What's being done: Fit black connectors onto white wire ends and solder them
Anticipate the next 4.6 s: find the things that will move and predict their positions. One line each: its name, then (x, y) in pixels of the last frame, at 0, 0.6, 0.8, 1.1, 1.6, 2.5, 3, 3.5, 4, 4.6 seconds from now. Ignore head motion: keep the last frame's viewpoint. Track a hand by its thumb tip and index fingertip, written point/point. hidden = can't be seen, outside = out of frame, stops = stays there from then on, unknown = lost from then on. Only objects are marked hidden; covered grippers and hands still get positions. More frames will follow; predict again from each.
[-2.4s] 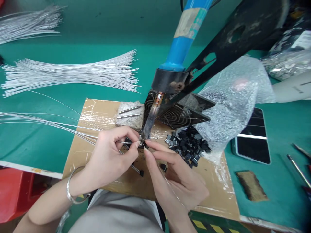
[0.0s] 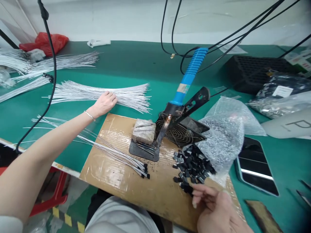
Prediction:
thin silver solder wire: hidden (178, 205) (184, 219) (180, 218) (182, 207) (177, 214) (183, 203) (179, 197) (179, 194) (179, 193)
pair of white wires: hidden (111, 140) (108, 144) (97, 151) (96, 151) (97, 150) (99, 151) stops
left hand: (114, 99)/(114, 103) (103, 135)/(110, 138) (106, 146)/(113, 147) (122, 178)/(130, 172) (145, 181)/(144, 189) (149, 183)/(148, 191) (150, 175)/(147, 180) (150, 173)/(148, 178) (147, 175)/(145, 181) (147, 174)/(144, 181)
right hand: (222, 190)/(196, 188) (178, 198)/(160, 198) (158, 189)/(155, 205) (153, 189)/(155, 206) (158, 188)/(157, 194) (153, 185)/(154, 199) (183, 180)/(161, 179) (155, 177)/(151, 174) (156, 176)/(153, 179) (158, 176)/(153, 182)

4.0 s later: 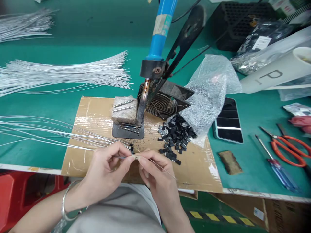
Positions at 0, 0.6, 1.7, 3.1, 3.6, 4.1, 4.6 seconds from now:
pair of white wires: (69, 145) (69, 145) (68, 152) (68, 152) (69, 150) stops
left hand: (131, 157)/(130, 162) (130, 155)/(129, 162) (131, 153)/(130, 161) (130, 149)/(130, 156) (131, 153)/(131, 158) (131, 155)/(134, 159) (133, 156)/(135, 160)
right hand: (139, 156)/(136, 160) (141, 156)/(137, 163) (140, 153)/(136, 157) (140, 154)/(137, 153) (139, 155)/(137, 155) (141, 156)/(139, 158) (141, 156)/(139, 160)

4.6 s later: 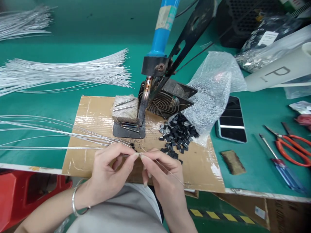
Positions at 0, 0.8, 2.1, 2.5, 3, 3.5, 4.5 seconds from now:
thin silver solder wire: (170, 172) (171, 169) (206, 184) (186, 169) (171, 165) (167, 166) (163, 162)
pair of white wires: (69, 148) (70, 144) (69, 146) (68, 143) (72, 137) (73, 137) (73, 131)
small black connector: hidden hidden hidden (159, 151) (143, 148) (137, 147) (138, 138)
left hand: (134, 156)/(136, 160) (135, 155)/(136, 160) (129, 147)/(130, 149) (128, 145)/(128, 148) (131, 145)/(131, 149) (134, 146)/(134, 152) (134, 137)/(133, 141)
right hand: (142, 156)/(140, 160) (145, 158)/(142, 161) (185, 158)/(185, 158) (161, 149)/(161, 147) (145, 143)/(144, 143) (140, 145)/(140, 144) (156, 146)/(155, 157)

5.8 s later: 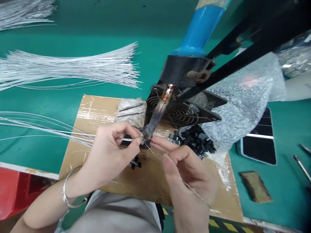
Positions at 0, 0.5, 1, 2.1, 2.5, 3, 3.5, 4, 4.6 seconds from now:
thin silver solder wire: (177, 177) (177, 177) (178, 178) (178, 179) (177, 179) (177, 179) (177, 181) (177, 182) (176, 185)
right hand: (162, 151)/(164, 168) (162, 152)/(163, 169) (160, 153)/(163, 168) (160, 153)/(163, 170) (159, 152)/(161, 167) (160, 153)/(162, 168) (158, 153)/(162, 168) (158, 153)/(161, 168) (155, 154)/(160, 169)

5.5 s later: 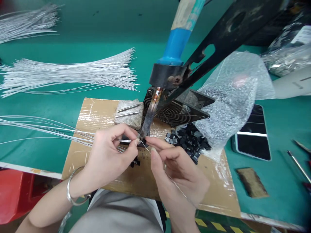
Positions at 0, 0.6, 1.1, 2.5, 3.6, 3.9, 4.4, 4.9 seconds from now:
thin silver solder wire: (171, 179) (170, 179) (170, 180) (228, 174) (223, 170) (223, 172) (227, 176) (205, 184)
pair of white wires: hidden hidden hidden hidden hidden hidden (59, 98) (39, 159)
left hand: (134, 140)/(137, 144) (134, 140)/(137, 145) (134, 141)/(137, 146) (117, 142)/(122, 141) (91, 88)/(93, 89) (92, 87)/(95, 92) (83, 100)/(84, 104) (35, 158)/(38, 166)
right hand: (151, 151)/(155, 165) (150, 152)/(154, 162) (150, 153)/(154, 163) (252, 169)/(210, 157) (230, 159)/(211, 161) (230, 161)/(208, 160) (231, 162)/(209, 161) unknown

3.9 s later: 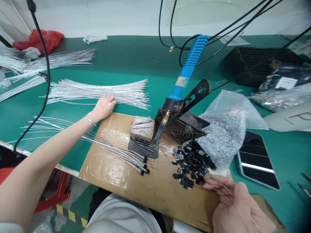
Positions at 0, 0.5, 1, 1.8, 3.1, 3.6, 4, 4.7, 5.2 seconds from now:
thin silver solder wire: (229, 192) (234, 196) (211, 197) (169, 201) (179, 187) (178, 192) (177, 192) (178, 188) (177, 189)
pair of white wires: hidden (94, 108) (81, 148) (87, 155) (98, 143) stops
left hand: (114, 103)/(115, 107) (110, 111)/(109, 115) (78, 147)/(81, 152) (89, 158)/(92, 164) (146, 168)/(144, 175) (147, 169)/(144, 174) (149, 168)/(144, 176) (148, 170)/(143, 178) (145, 168)/(143, 175)

